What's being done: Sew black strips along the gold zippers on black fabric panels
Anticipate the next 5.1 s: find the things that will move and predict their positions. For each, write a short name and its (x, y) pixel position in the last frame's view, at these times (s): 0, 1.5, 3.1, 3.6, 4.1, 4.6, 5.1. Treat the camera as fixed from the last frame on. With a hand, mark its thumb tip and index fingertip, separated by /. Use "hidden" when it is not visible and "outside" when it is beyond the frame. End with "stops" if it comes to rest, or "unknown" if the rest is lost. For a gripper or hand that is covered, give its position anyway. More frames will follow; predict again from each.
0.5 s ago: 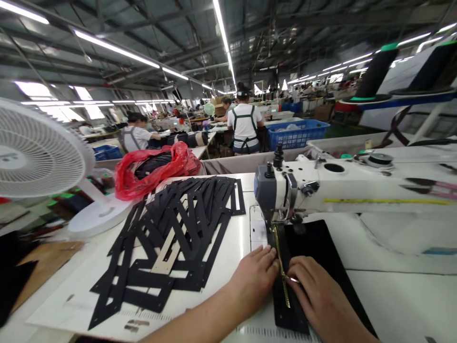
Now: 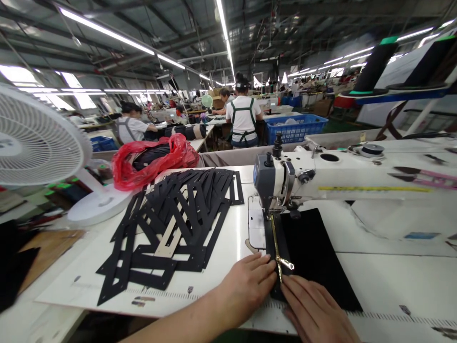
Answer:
black fabric panel with gold zipper and sewn strip: (307, 255) (304, 251) (295, 230) (296, 228) (296, 227) (298, 229) (300, 228)
left hand: (273, 285)/(281, 274) (277, 254)/(277, 237) (268, 232)/(271, 230) unknown
right hand: (295, 311)/(280, 290) (288, 253)/(281, 236) (278, 218)/(275, 219) unknown

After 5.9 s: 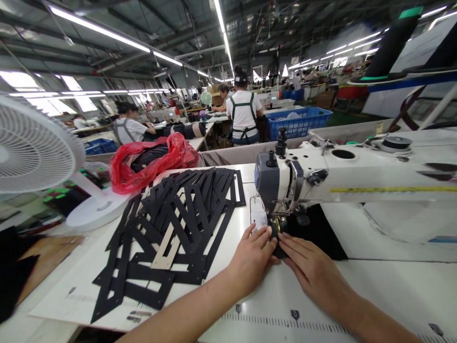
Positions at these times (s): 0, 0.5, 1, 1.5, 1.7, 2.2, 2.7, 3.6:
black fabric panel with gold zipper and sewn strip: (311, 233) (309, 229) (305, 224) (310, 230) (310, 228) (307, 225) (308, 221) (305, 220)
left hand: (279, 255)/(279, 240) (278, 250)/(279, 232) (278, 232)/(272, 228) (278, 238)/(278, 241) (278, 235)/(276, 240) (270, 237)/(275, 232) (273, 232)/(276, 229) (272, 228)/(274, 228)
right hand: (291, 255)/(277, 242) (289, 246)/(277, 234) (289, 224)/(288, 231) (293, 245)/(281, 237) (292, 241)/(279, 233) (293, 238)/(279, 230) (293, 228)/(279, 225) (290, 226)/(277, 225)

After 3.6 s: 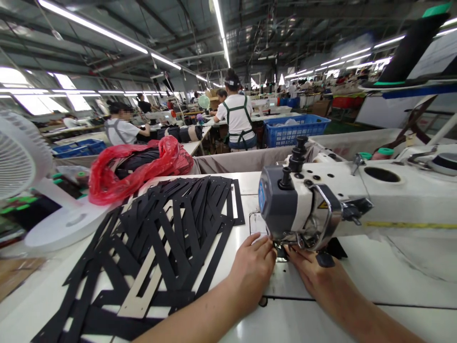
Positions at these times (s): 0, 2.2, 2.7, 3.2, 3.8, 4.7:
black fabric panel with gold zipper and sewn strip: (318, 248) (334, 287) (347, 313) (345, 308) (342, 302) (341, 300)
left hand: (277, 256)/(278, 256) outside (274, 267)/(279, 258) (277, 263)/(280, 258) (279, 258)/(282, 260) (276, 254)/(281, 260)

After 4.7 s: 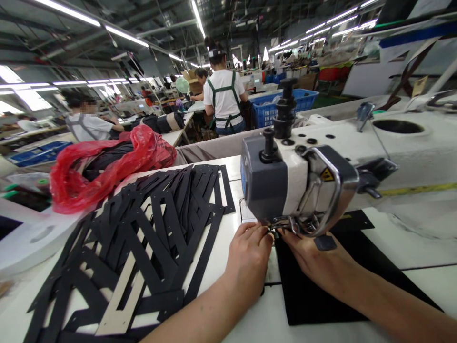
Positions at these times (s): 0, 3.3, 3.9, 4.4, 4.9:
right hand: (295, 235)/(275, 232) outside unknown

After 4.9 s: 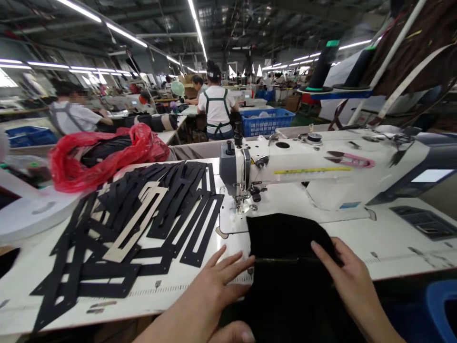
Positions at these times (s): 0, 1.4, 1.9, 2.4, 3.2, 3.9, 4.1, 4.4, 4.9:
black fabric panel with gold zipper: (293, 276) (264, 280) (322, 252) (282, 264) (292, 259) (288, 254) (287, 252) (287, 253) (283, 244)
left hand: (255, 335)/(257, 293) (272, 253)/(276, 248) (316, 240)/(314, 228) (249, 260)/(255, 237) (268, 281)/(258, 223) (270, 278)/(256, 221) (269, 276)/(257, 221) (248, 300)/(252, 295) (211, 296)/(231, 258)
right hand: (313, 241)/(315, 243) (295, 279)/(291, 274) unknown

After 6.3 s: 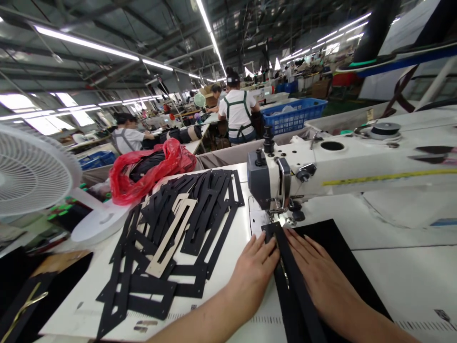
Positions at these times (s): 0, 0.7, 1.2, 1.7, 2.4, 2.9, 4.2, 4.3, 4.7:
black fabric panel with gold zipper: (332, 281) (324, 273) (328, 284) (327, 275) (325, 280) (326, 267) (322, 266) (322, 268) (326, 269)
black slotted strip: (289, 283) (280, 268) (281, 276) (283, 273) (280, 281) (285, 266) (280, 267) (280, 268) (287, 267)
left hand: (274, 265)/(285, 249) (261, 259)/(275, 241) (263, 254)/(276, 244) (269, 255)/(280, 243) (269, 255)/(276, 245) (274, 249)/(279, 239) (272, 241)/(279, 231) stops
right hand: (297, 264)/(280, 238) (289, 263)/(273, 237) (286, 263)/(278, 236) (292, 262)/(276, 238) (292, 264)/(274, 238) (294, 258)/(278, 234) (289, 247)/(275, 226) (289, 246)/(276, 225) (288, 246)/(279, 224)

